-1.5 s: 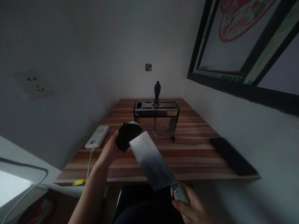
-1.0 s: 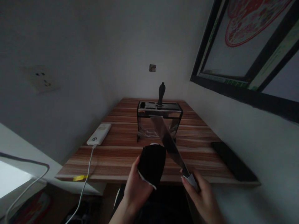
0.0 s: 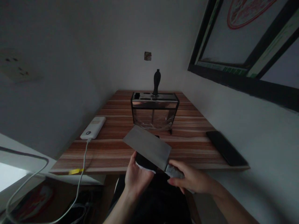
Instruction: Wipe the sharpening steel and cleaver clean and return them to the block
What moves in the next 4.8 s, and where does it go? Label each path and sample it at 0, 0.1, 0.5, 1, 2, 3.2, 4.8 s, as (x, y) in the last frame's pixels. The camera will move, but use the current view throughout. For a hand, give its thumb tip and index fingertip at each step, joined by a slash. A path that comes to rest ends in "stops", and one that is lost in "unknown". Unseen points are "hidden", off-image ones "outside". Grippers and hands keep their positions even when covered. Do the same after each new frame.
steel cleaver: (153, 151) (153, 151) (153, 152) (152, 151) (151, 147) (156, 152) (151, 144)
black and white cleaning cloth: (146, 163) (146, 163) (144, 162) (141, 152) (164, 161) (140, 123) (167, 158)
left hand: (140, 150)/(144, 147) (140, 150)/(143, 148) (140, 149)/(144, 147) (141, 164)/(141, 149) (169, 186)/(176, 163) (142, 132)/(144, 117) (171, 178)/(180, 159)
right hand: (167, 182)/(162, 168) (168, 183)/(161, 169) (164, 180)/(162, 185) (151, 182)/(152, 183) (153, 184)/(152, 172) (156, 184)/(158, 184) (158, 179)/(155, 171)

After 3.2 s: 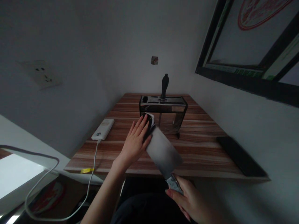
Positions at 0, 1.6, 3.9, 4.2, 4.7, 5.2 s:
steel cleaver: (164, 156) (159, 147) hidden (158, 149) (159, 152) (163, 157)
black and white cleaning cloth: (148, 126) (176, 163) (173, 162) (173, 166) (164, 149) (149, 129)
left hand: (150, 135)/(152, 121) (180, 184)/(189, 165) (176, 184)/(186, 166) (176, 187)/(186, 169) (168, 166)/(174, 149) (153, 140)/(156, 126)
right hand: (164, 189)/(166, 190) (166, 184)/(162, 176) unknown

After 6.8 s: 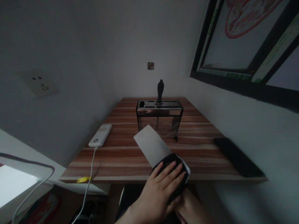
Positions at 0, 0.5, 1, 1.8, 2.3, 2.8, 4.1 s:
steel cleaver: hidden (157, 151) (162, 161) (162, 162) (159, 154) hidden (163, 162)
black and white cleaning cloth: (173, 170) (168, 162) (150, 138) (150, 138) (174, 170) (175, 170) (147, 133)
left hand: (179, 198)/(186, 175) (173, 183)/(180, 163) (155, 149)/(157, 135) (155, 149)/(157, 134) (180, 192)/(187, 172) (181, 194)/(188, 172) (152, 141)/(153, 126)

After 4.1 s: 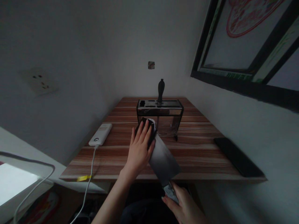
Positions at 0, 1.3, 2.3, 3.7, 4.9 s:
steel cleaver: (163, 161) (159, 152) (163, 161) hidden (165, 163)
black and white cleaning cloth: (147, 132) (173, 169) (148, 132) hidden (152, 136)
left hand: (152, 140)/(153, 125) (180, 193)/(186, 172) (151, 139)/(152, 124) unknown
right hand: (162, 197)/(161, 191) (167, 192)/(163, 181) (163, 198)/(163, 191) unknown

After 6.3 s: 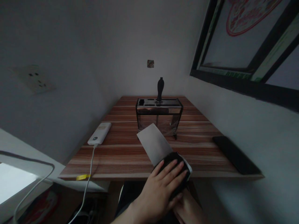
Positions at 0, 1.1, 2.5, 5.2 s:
steel cleaver: (160, 152) (163, 159) (159, 149) (158, 151)
black and white cleaning cloth: (174, 170) (147, 131) (173, 167) (167, 158)
left hand: (180, 193)/(186, 171) (152, 138)/(154, 124) (181, 191)/(187, 169) (174, 180)/(181, 160)
right hand: (167, 194)/(165, 188) (165, 190)/(162, 194) (169, 187)/(164, 186) (166, 188)/(163, 187)

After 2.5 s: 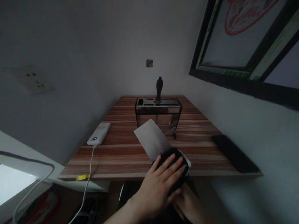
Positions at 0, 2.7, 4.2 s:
steel cleaver: (158, 149) (158, 150) (161, 155)
black and white cleaning cloth: (172, 166) (167, 158) (160, 148)
left hand: (180, 190)/(186, 168) (174, 179)/(180, 159) (169, 163)/(172, 146)
right hand: (168, 186)/(163, 185) (165, 187)/(163, 186) (162, 186)/(159, 186)

